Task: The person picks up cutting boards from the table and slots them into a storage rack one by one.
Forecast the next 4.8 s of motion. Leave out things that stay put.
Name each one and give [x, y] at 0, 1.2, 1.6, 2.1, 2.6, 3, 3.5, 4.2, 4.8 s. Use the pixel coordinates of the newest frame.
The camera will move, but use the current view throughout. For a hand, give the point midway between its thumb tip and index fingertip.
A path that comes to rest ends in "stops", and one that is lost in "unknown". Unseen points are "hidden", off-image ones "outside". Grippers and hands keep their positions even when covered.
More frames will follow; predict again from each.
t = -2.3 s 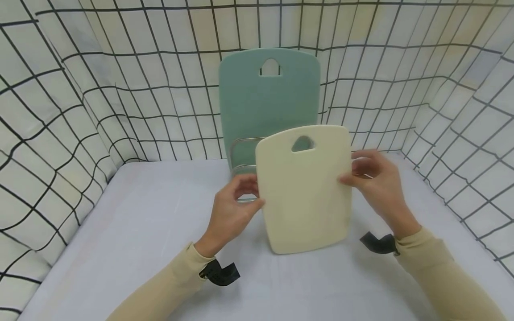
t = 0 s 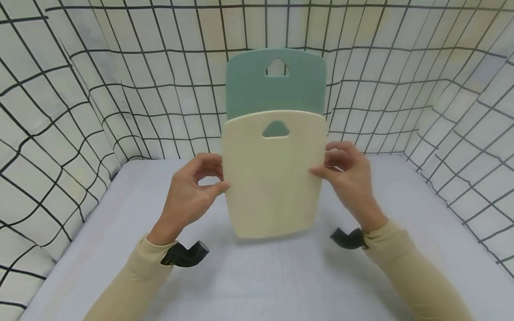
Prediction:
small cream cutting board: [274, 175] [247, 168] [238, 163] [229, 159] [225, 156] [222, 156] [219, 155] [214, 154] [210, 152]
left hand: [217, 175] [190, 168] [180, 165] [171, 161] [168, 158] [166, 158] [163, 158] [157, 156] [153, 155]
right hand: [307, 158] [283, 153] [274, 151] [266, 145] [263, 142] [260, 143] [258, 143] [253, 143] [250, 141]

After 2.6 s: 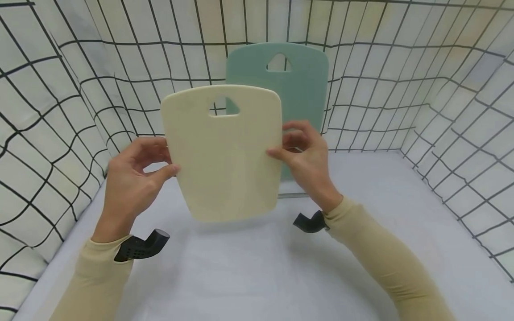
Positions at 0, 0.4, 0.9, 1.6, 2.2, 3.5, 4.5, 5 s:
small cream cutting board: [226, 153] [223, 153] [220, 153] [215, 151] [211, 150] [200, 145] [185, 143] [181, 140]
left hand: [166, 156] [164, 155] [161, 155] [156, 153] [151, 152] [139, 146] [122, 143] [119, 141]
right hand: [265, 140] [262, 141] [260, 140] [255, 140] [252, 139] [241, 135] [227, 133] [224, 131]

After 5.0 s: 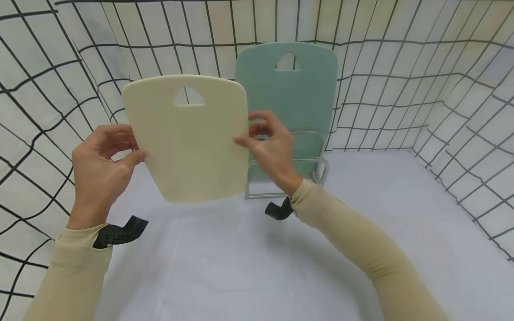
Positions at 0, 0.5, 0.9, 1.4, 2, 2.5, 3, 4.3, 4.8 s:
small cream cutting board: [191, 139] [188, 138] [186, 136] [190, 133] [198, 131] [204, 130] [215, 130] [238, 128] [244, 129]
left hand: [134, 140] [131, 138] [131, 135] [136, 133] [144, 130] [151, 130] [162, 129] [185, 127] [193, 127]
right hand: [232, 129] [229, 128] [226, 127] [228, 125] [234, 123] [240, 122] [249, 122] [270, 119] [276, 120]

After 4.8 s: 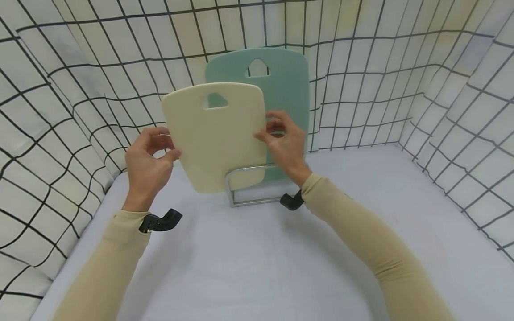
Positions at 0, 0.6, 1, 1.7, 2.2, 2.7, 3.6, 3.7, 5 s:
small cream cutting board: [218, 137] [228, 137] [233, 137] [239, 136] [242, 136] [245, 135] [257, 136] [258, 137] [262, 143]
left hand: [166, 140] [176, 138] [181, 138] [188, 139] [190, 138] [193, 137] [205, 136] [207, 137] [211, 142]
right hand: [250, 126] [260, 125] [264, 126] [270, 124] [273, 123] [276, 123] [286, 124] [287, 125] [290, 130]

